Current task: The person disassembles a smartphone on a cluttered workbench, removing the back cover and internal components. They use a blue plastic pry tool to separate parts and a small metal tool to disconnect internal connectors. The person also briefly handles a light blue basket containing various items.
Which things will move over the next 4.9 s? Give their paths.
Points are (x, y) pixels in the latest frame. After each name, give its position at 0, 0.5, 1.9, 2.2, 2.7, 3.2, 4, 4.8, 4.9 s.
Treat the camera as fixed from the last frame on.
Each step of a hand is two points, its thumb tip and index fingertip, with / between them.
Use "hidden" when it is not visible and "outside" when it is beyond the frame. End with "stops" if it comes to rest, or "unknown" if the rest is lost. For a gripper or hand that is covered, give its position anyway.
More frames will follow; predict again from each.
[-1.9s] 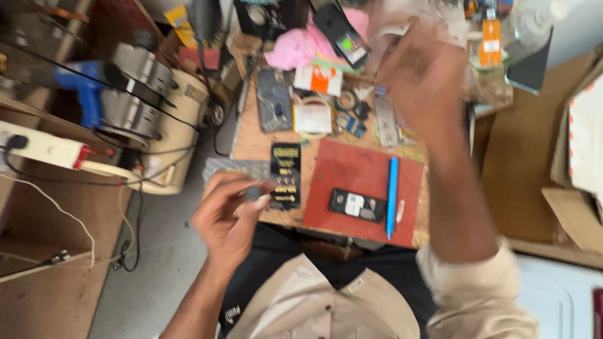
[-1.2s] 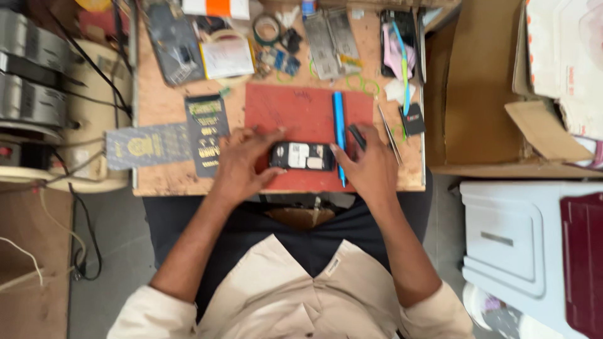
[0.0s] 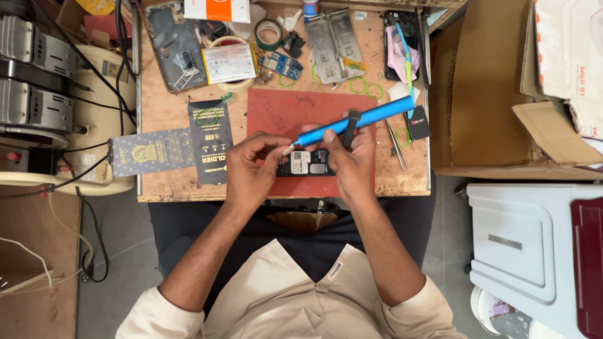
blue pen-shaped tool: (353, 121) (356, 126) (217, 131) stops
black screwdriver with purple shaft: (350, 132) (353, 135) (346, 142) (293, 153) (297, 146) (289, 157) (288, 154) stops
left hand: (285, 147)/(287, 142) (286, 149)/(289, 144) (261, 182)/(243, 154) (284, 181)/(268, 130) (291, 175)/(273, 124) (289, 173)/(276, 127) (291, 174)/(278, 128) (290, 173)/(284, 133) (290, 173)/(285, 135)
right hand: (329, 128)/(341, 117) (329, 133)/(340, 123) (338, 148)/(373, 116) (291, 162)/(304, 140) (298, 152)/(310, 132) (277, 170)/(290, 155) (279, 165)/(294, 146) (285, 159)/(296, 142) (288, 156)/(295, 140)

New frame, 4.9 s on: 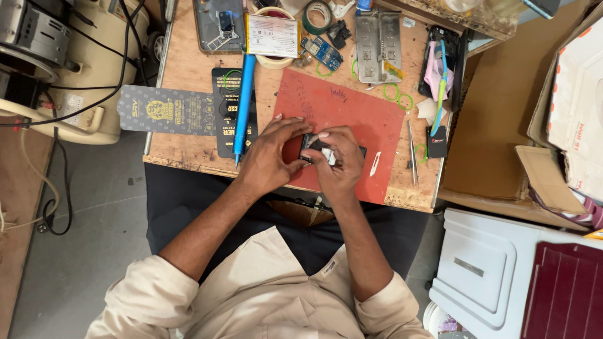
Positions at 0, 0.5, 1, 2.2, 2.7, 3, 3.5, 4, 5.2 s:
black screwdriver with purple shaft: (316, 146) (316, 145) (319, 144) (319, 144) (317, 146) (317, 147) (317, 143) (333, 138) (317, 125)
right hand: (309, 148)/(323, 134) (315, 151)/(321, 135) (315, 148)/(330, 133) (311, 148)/(323, 133) (314, 148)/(317, 133) (314, 147)/(321, 132) (309, 149)/(321, 130) (325, 141)/(346, 120) (310, 126)/(322, 107)

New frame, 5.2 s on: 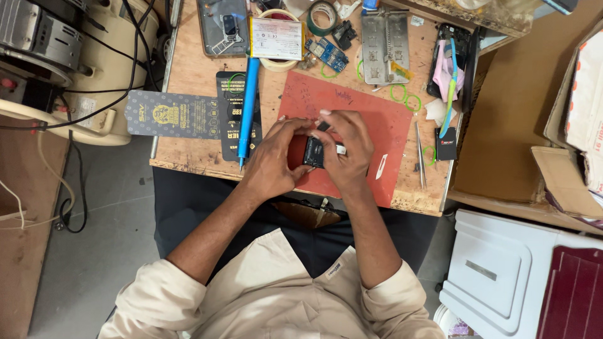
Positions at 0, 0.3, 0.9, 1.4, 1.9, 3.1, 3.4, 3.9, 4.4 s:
black screwdriver with purple shaft: (321, 128) (321, 129) (324, 125) (322, 128) (328, 122) (324, 121) (359, 129) (384, 153) (395, 152)
left hand: (309, 171)/(309, 123) (308, 171)/(309, 123) (309, 170)/(308, 123) (308, 169)/(307, 125) (309, 170)/(306, 125) (309, 170)/(307, 126) (309, 170)/(307, 127) (307, 168)/(307, 132) (303, 167)/(301, 140)
right hand: (314, 129)/(326, 110) (311, 128)/(321, 111) (322, 126)/(328, 112) (322, 129)/(321, 116) (320, 124)/(323, 107) (320, 126)/(327, 103) (356, 130)/(375, 108) (377, 156)/(401, 137) (389, 153)/(415, 139)

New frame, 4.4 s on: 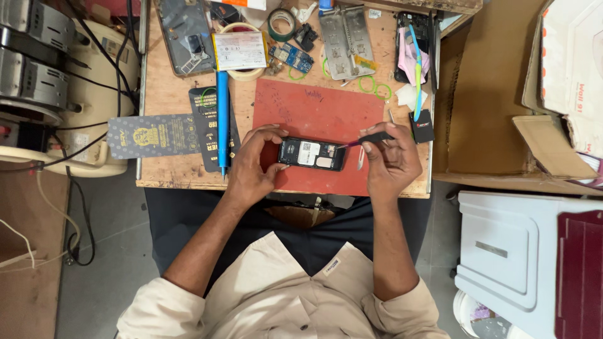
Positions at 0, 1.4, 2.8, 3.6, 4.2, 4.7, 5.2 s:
black screwdriver with purple shaft: (368, 139) (360, 130) (363, 134) (364, 134) (364, 146) (358, 153) (357, 153)
right hand: (363, 141)/(385, 124) (348, 131)/(364, 113) (355, 136)/(370, 118) (365, 134)/(375, 114) (365, 148)/(375, 126) (347, 150)/(361, 139) (354, 149)/(355, 140)

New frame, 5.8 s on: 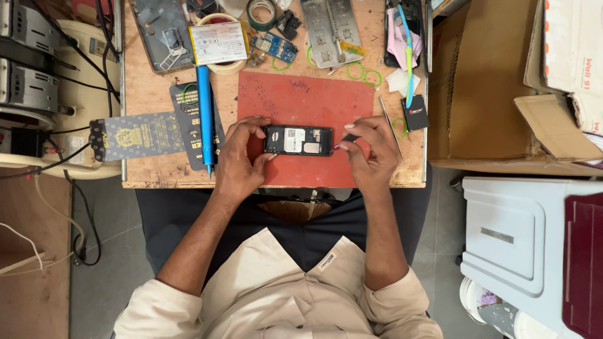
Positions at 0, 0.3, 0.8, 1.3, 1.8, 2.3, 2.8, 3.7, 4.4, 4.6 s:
black screwdriver with purple shaft: (347, 140) (347, 141) (344, 138) (345, 141) (345, 139) (383, 122) (379, 116) stops
small metal scalpel blade: (352, 151) (352, 151) (352, 151) (352, 151) (352, 151) (352, 151) (352, 151) (349, 146) (337, 129) (336, 130)
right hand: (341, 140)/(346, 124) (340, 140)/(347, 126) (340, 141)/(345, 123) (343, 139)/(346, 124) (343, 144)/(348, 121) (374, 126)/(402, 89) (360, 136)/(371, 129) (351, 149)/(356, 145) (339, 127)/(341, 122) (338, 128)/(340, 127)

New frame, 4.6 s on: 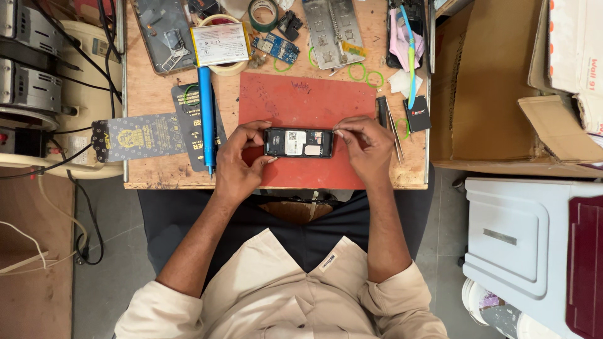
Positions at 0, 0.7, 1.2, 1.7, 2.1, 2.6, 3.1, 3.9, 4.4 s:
small metal scalpel blade: (336, 131) (335, 130) (333, 132) (334, 128) (334, 127) (330, 131) (332, 126) (312, 126) (308, 128)
right hand: (339, 129)/(341, 127) (343, 127)/(343, 129) (341, 129)/(339, 132) (341, 126)/(343, 130) (341, 125)/(342, 127) (346, 131)/(336, 130) (332, 118)/(332, 118) (316, 123)/(322, 118) (316, 128)/(322, 129)

